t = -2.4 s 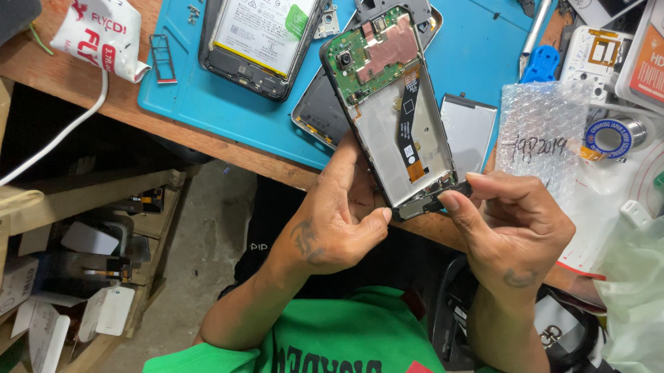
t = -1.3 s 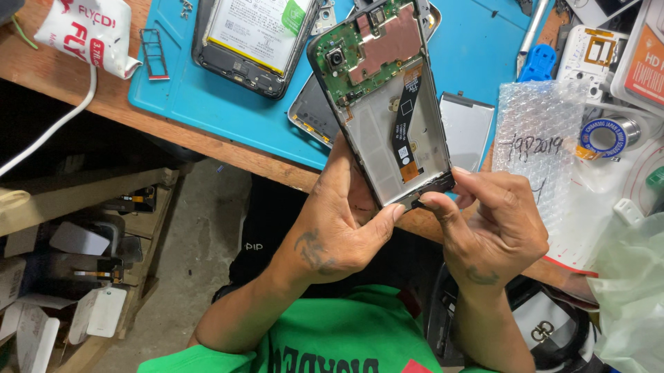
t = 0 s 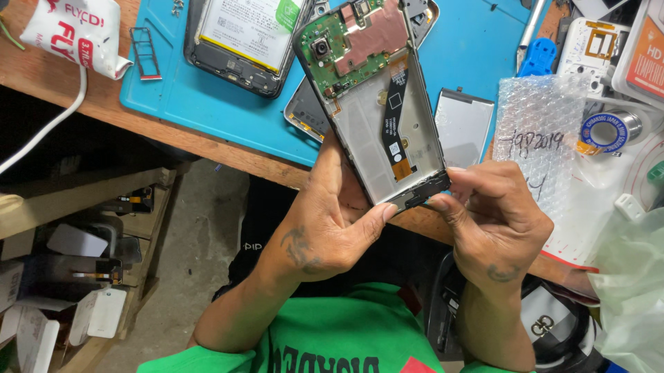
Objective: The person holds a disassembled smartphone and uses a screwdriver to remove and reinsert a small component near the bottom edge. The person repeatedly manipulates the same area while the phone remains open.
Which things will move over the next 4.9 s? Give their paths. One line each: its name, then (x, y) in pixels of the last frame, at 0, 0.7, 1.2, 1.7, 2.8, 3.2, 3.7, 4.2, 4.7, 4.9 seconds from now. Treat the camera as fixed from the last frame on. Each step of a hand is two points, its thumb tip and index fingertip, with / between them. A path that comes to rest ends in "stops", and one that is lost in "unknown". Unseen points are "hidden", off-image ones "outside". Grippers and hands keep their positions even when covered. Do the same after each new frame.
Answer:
open smartphone frame with green circuit board: (371, 104) (375, 108) (371, 108) (384, 110) (375, 109) (375, 107) (379, 108) (387, 111) (385, 107) (381, 113)
small black speaker module: (418, 194) (420, 197) (436, 213) (424, 212) (422, 200) (416, 195) (419, 198) (419, 202) (422, 200) (418, 215)
left hand: (390, 210)/(352, 108) (388, 224)/(354, 111) (374, 227)/(348, 124) (379, 228)/(357, 123) (386, 222)/(353, 117) (389, 210)/(357, 113) (388, 211)/(363, 114) (404, 213)/(380, 134) (404, 210)/(378, 136) (407, 224)/(392, 149)
right hand: (430, 199)/(456, 179) (440, 197)/(459, 180) (481, 203)/(488, 198) (467, 197)/(477, 192) (417, 209)/(465, 178) (411, 204)/(455, 171) (461, 188)/(454, 175) (455, 189)/(457, 181) (447, 201)/(456, 182) (450, 210)/(453, 192)

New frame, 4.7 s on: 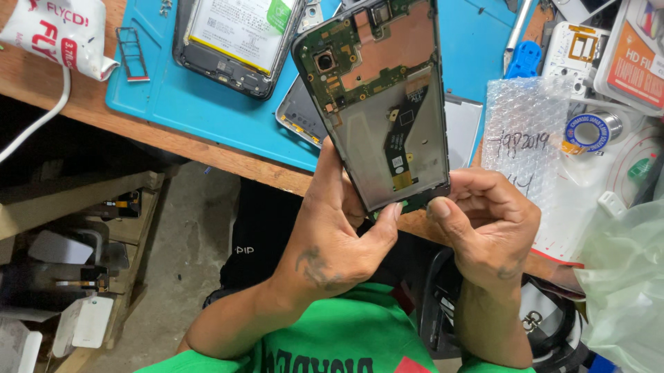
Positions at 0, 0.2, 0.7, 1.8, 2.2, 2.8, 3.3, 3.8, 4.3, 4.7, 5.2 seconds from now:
open smartphone frame with green circuit board: (380, 109) (376, 115) (343, 123) (312, 118) (273, 102) (312, 133) (343, 156) (243, 154) (186, 148) (283, 136) (235, 130)
small black speaker module: (417, 201) (414, 216) (387, 215) (357, 210) (340, 206) (359, 223) (365, 239) (288, 234) (240, 227) (313, 221) (281, 219)
bubble wrap pouch marked Y9P 2019: (524, 147) (524, 147) (524, 147) (524, 147) (545, 172) outside outside outside stops
left hand: (399, 211)/(373, 138) (403, 226)/(387, 150) (386, 223)/(369, 175) (354, 216)/(339, 169) (332, 210)/(308, 155) (352, 229)/(339, 183) (364, 243)/(359, 186) (284, 238)/(268, 183) (234, 236)/(216, 177) (310, 224)/(305, 167) (279, 224)/(272, 171)
right hand: (442, 201)/(450, 182) (444, 211)/(447, 192) (415, 216)/(417, 195) (389, 212)/(399, 189) (494, 212)/(608, 174) outside (660, 92)/outside (416, 147)/(433, 94) (377, 145)/(384, 114) (389, 22)/(393, 5) outside

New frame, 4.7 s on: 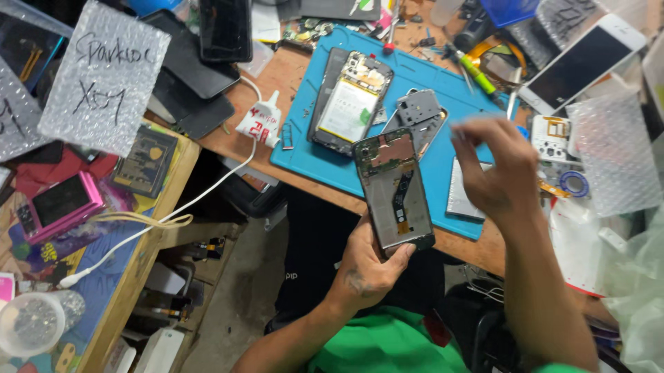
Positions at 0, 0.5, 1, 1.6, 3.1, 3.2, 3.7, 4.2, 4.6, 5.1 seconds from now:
open smartphone frame with green circuit board: (394, 194) (369, 190) (330, 186) (345, 173) (347, 164) stops
small black speaker module: (413, 246) (396, 242) (373, 234) (388, 222) (386, 215) stops
silver screwdriver with red cap: (393, 27) outside (612, 94) (500, 199) (455, 183) (457, 182) (449, 183) (438, 187) (425, 188) (421, 189)
left hand: (412, 247)/(406, 212) (395, 245)/(388, 214) (370, 239)/(352, 207) (384, 224)/(365, 194) (387, 215)/(368, 190) (387, 216)/(369, 191) (390, 216)/(372, 193) (389, 219)/(366, 188) stops
right hand: (458, 138)/(461, 131) (418, 36)/(400, 30) (573, 93)/(570, 87) (463, 203)/(505, 168) (454, 195)/(511, 158) (456, 194)/(513, 159) (449, 198)/(506, 161) (441, 202)/(492, 158) (429, 203)/(474, 161) (427, 202)/(470, 160)

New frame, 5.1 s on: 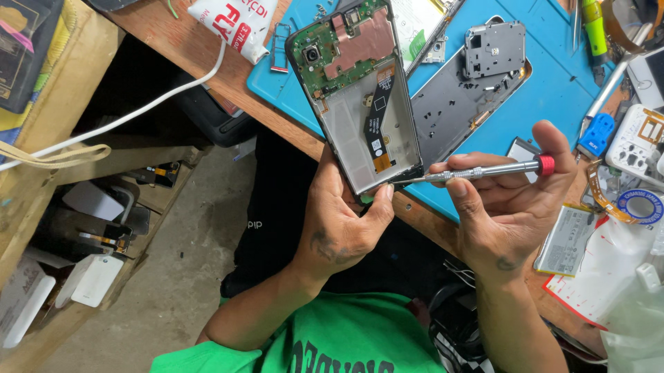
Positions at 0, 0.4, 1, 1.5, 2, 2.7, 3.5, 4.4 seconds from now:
open smartphone frame with green circuit board: (356, 100) (356, 102) (343, 103) (343, 104) (380, 123) (371, 118) (366, 122) (364, 126)
small black speaker module: (393, 183) (394, 184) (389, 180) (385, 181) (394, 195) (396, 194) (395, 200) (399, 206)
silver screwdriver with red cap: (475, 173) (473, 172) (473, 198) (448, 231) (461, 255) (463, 258) (464, 265) (469, 282)
left hand: (392, 192)/(375, 138) (392, 192)/(375, 138) (389, 185)/(365, 136) (386, 185)/(364, 141) (394, 205)/(378, 169) (398, 200)/(378, 166) (398, 204)/(373, 166) (402, 216)/(378, 174)
right hand: (455, 181)/(536, 135) (451, 181)/(532, 134) (446, 194)/(551, 191) (444, 230)/(516, 247) (472, 255)/(501, 230) (475, 259)/(497, 225) (463, 272)/(508, 242) (450, 280)/(485, 271)

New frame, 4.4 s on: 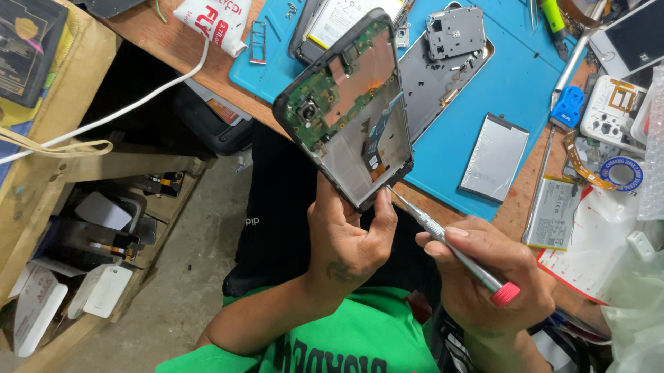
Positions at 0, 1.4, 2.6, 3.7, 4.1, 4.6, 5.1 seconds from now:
open smartphone frame with green circuit board: (349, 114) (362, 139) (401, 163) (412, 167) (412, 169) (403, 159) (386, 138)
small black speaker module: (386, 185) (398, 220) (395, 222) (396, 222) (397, 223) (396, 221) (403, 229)
silver screwdriver with red cap: (451, 243) (470, 203) (469, 202) (469, 206) stops
left hand: (389, 195)/(365, 158) (409, 218)/(385, 181) (416, 220)/(406, 201) (417, 218)/(406, 198) (416, 219)/(403, 197) (416, 216)/(405, 193) (411, 233)/(392, 183)
right hand: (433, 243)/(465, 232) (439, 214)/(438, 204) (437, 213)/(440, 203) (433, 213)/(439, 205) (430, 215)/(438, 210) (429, 214)/(437, 208) (435, 219)/(438, 206)

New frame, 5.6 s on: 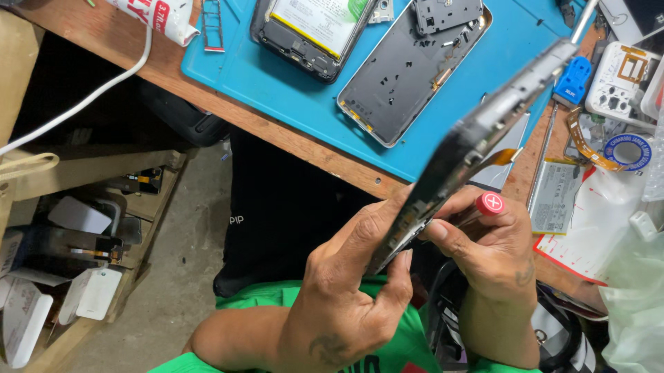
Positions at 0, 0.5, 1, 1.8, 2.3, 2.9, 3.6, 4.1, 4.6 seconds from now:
open smartphone frame with green circuit board: (456, 166) (427, 152) (394, 120) (352, 79) (357, 76) (353, 52) (347, 40) (403, 54) (379, 52)
small black speaker module: (405, 242) (409, 244) (417, 229) (395, 176) (397, 174) (389, 149) (387, 147) (404, 167) (395, 162)
silver screwdriver with red cap: (469, 213) (471, 216) (483, 214) (572, 250) (485, 219) (477, 195) (480, 178) (498, 161) (572, 145)
left hand: (402, 256)/(409, 192) (413, 255)/(417, 207) (385, 232)/(396, 178) (355, 115)/(406, 90) (366, 124)/(408, 86) (367, 121)/(392, 78) (364, 106)/(390, 64) (396, 131)/(418, 88) (385, 95)/(429, 74)
right hand: (433, 229)/(434, 215) (440, 233)/(437, 219) (451, 222)/(452, 206) (572, 243)/(583, 236) (473, 220)/(535, 221) (460, 206)/(510, 171) (469, 184)/(519, 159) (484, 158)/(522, 149) (565, 163)/(582, 165)

